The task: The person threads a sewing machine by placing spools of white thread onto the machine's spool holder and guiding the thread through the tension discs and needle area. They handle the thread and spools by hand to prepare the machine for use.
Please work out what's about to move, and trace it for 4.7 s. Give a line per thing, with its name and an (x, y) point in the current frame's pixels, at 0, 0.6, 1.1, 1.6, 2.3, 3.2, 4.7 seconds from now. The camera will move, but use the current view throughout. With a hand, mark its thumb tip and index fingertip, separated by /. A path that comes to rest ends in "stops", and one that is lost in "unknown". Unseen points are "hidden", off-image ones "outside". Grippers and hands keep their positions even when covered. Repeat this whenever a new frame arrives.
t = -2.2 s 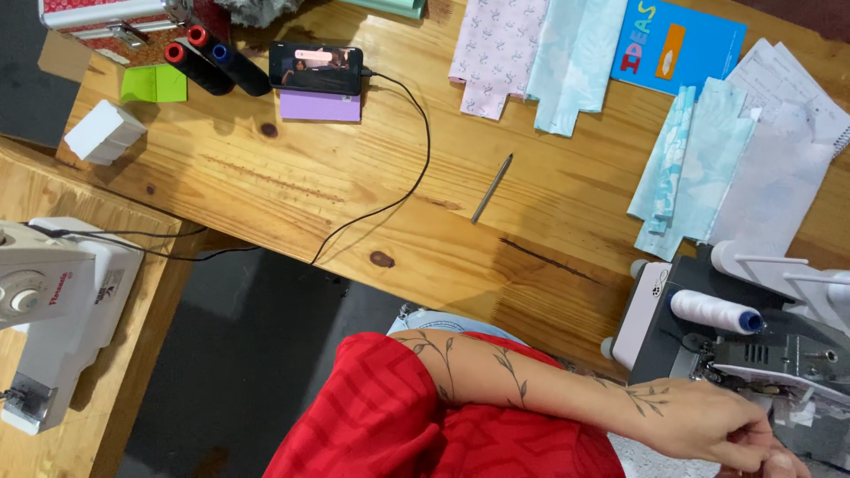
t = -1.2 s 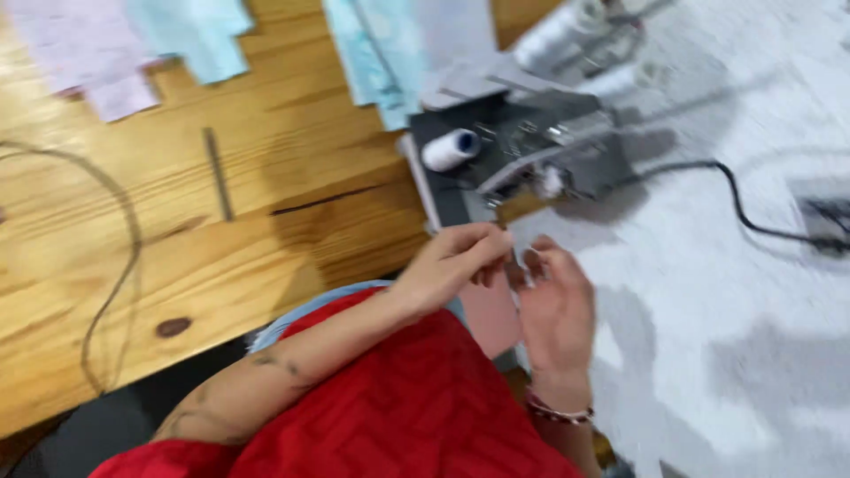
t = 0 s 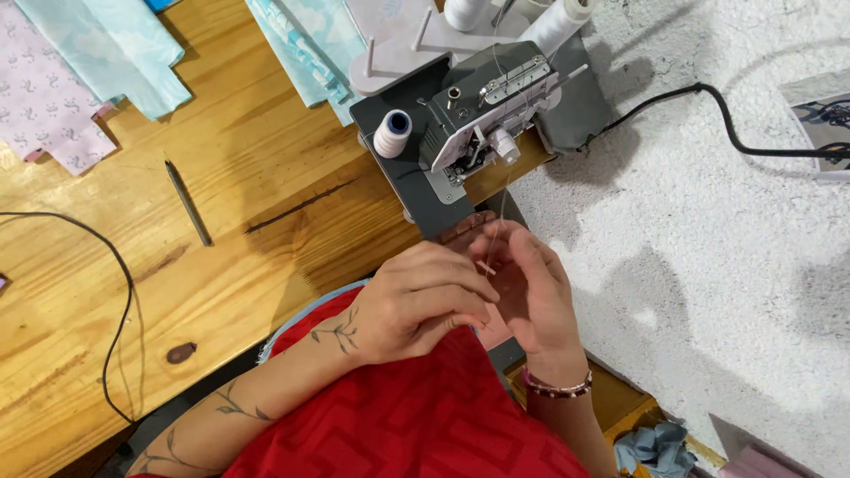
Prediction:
white thread strand: (493, 250) (473, 227) (477, 221) (485, 219) (488, 219) (506, 226) (536, 205)
left hand: (488, 318)/(494, 320) (471, 296)/(470, 299) (464, 286)/(464, 292) (473, 291)/(471, 294) (478, 293)/(474, 295) (477, 280)/(476, 274) (548, 215)/(546, 249)
right hand: (522, 236)/(492, 232) (508, 165)/(501, 171) (548, 142)/(495, 139) (539, 109)/(517, 112) (529, 117)/(508, 123) (511, 230)/(504, 229) (583, 192)/(555, 178)

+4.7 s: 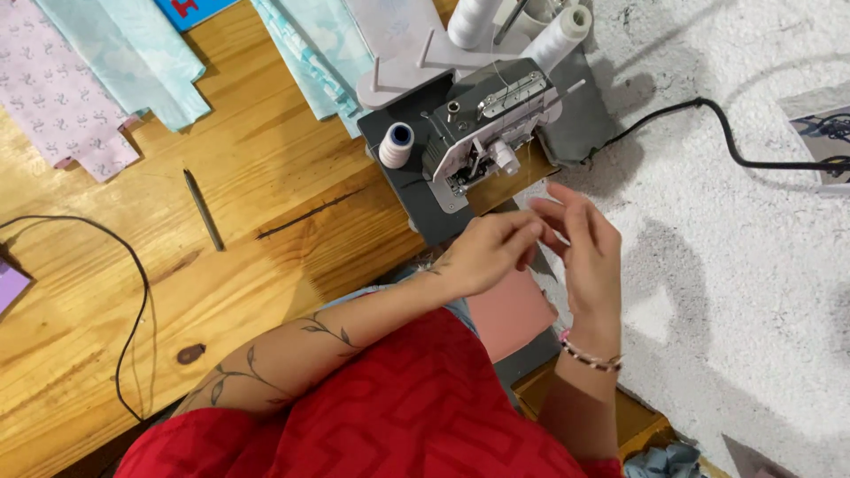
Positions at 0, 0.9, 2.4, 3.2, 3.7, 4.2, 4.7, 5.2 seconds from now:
white thread strand: (534, 212) hidden (612, 77) (608, 93) (625, 72) (616, 70) hidden hidden
left hand: (545, 222)/(544, 255) (426, 62)/(419, 51) (604, 84)/(604, 84) (571, 44)/(559, 39) (572, 42)/(564, 59) (581, 35)/(566, 57) (569, 54)/(561, 53) (577, 53)/(566, 59)
right hand: (578, 200)/(553, 186) (589, 199)/(586, 192) (658, 71)/(670, 64) (634, 94)/(641, 91) (637, 83)/(642, 81) (630, 70)/(633, 74) (620, 56)/(622, 61) (615, 42)/(611, 43)

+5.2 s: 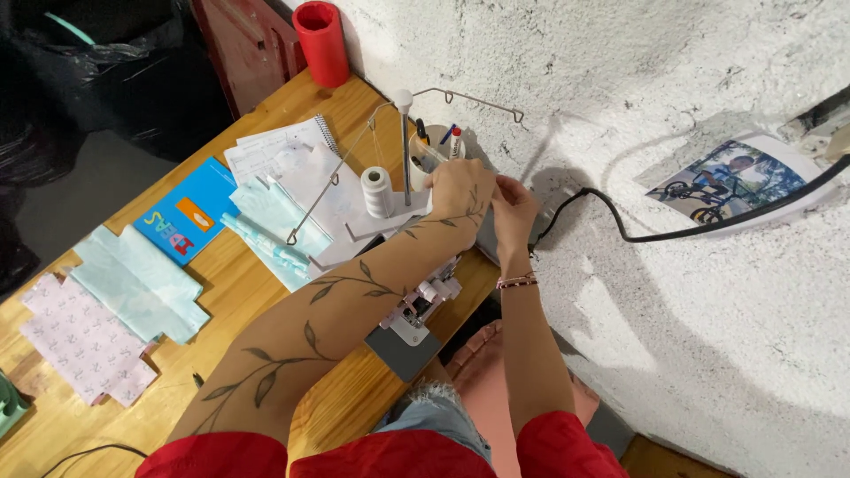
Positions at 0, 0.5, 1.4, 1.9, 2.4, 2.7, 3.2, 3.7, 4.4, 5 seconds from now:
left hand: (469, 190)/(463, 196) (469, 186)/(459, 196) (467, 186)/(462, 182) (423, 202)/(452, 187) (471, 233)/(479, 239) (377, 322)/(375, 323) (294, 395)/(286, 387) (295, 395)/(288, 386) (262, 292)/(260, 276) (370, 180)/(362, 160)
right hand: (488, 178)/(489, 177) (477, 174)/(476, 178) (468, 182)/(469, 195) (475, 166)/(476, 170) (462, 172)/(464, 165) (499, 205)/(499, 199) (408, 241)/(402, 232) (267, 231)/(320, 177) (328, 208)/(346, 202) (315, 270)/(336, 252)

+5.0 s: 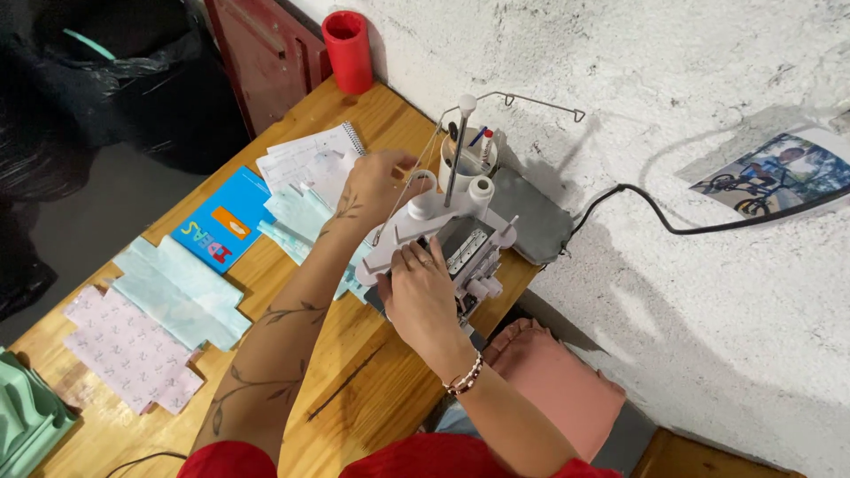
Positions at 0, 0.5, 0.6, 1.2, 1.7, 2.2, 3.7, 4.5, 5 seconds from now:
left hand: (425, 184)/(416, 166) (437, 190)/(427, 170) (437, 190)/(429, 168) (433, 186)/(420, 171) (436, 190)/(422, 172) (436, 192)/(425, 169) (438, 202)/(433, 175) (432, 205)/(424, 172) (431, 207)/(425, 178)
right hand: (380, 274)/(396, 255) (381, 288)/(381, 265) (379, 291)/(376, 268) (368, 305)/(372, 281) (371, 304)/(377, 284) (375, 295)/(390, 277) (393, 267)/(421, 272) (403, 245)/(424, 250) (406, 244)/(425, 240)

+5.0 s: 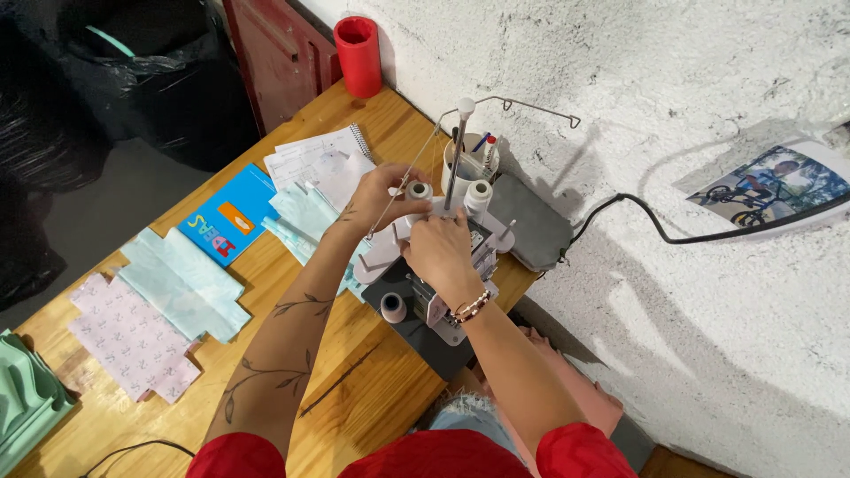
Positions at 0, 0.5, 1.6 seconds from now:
left hand: (429, 209)/(425, 180) (427, 216)/(435, 186) (399, 223)/(387, 168)
right hand: (403, 245)/(422, 242) (400, 242)/(420, 236) (414, 380)/(411, 346)

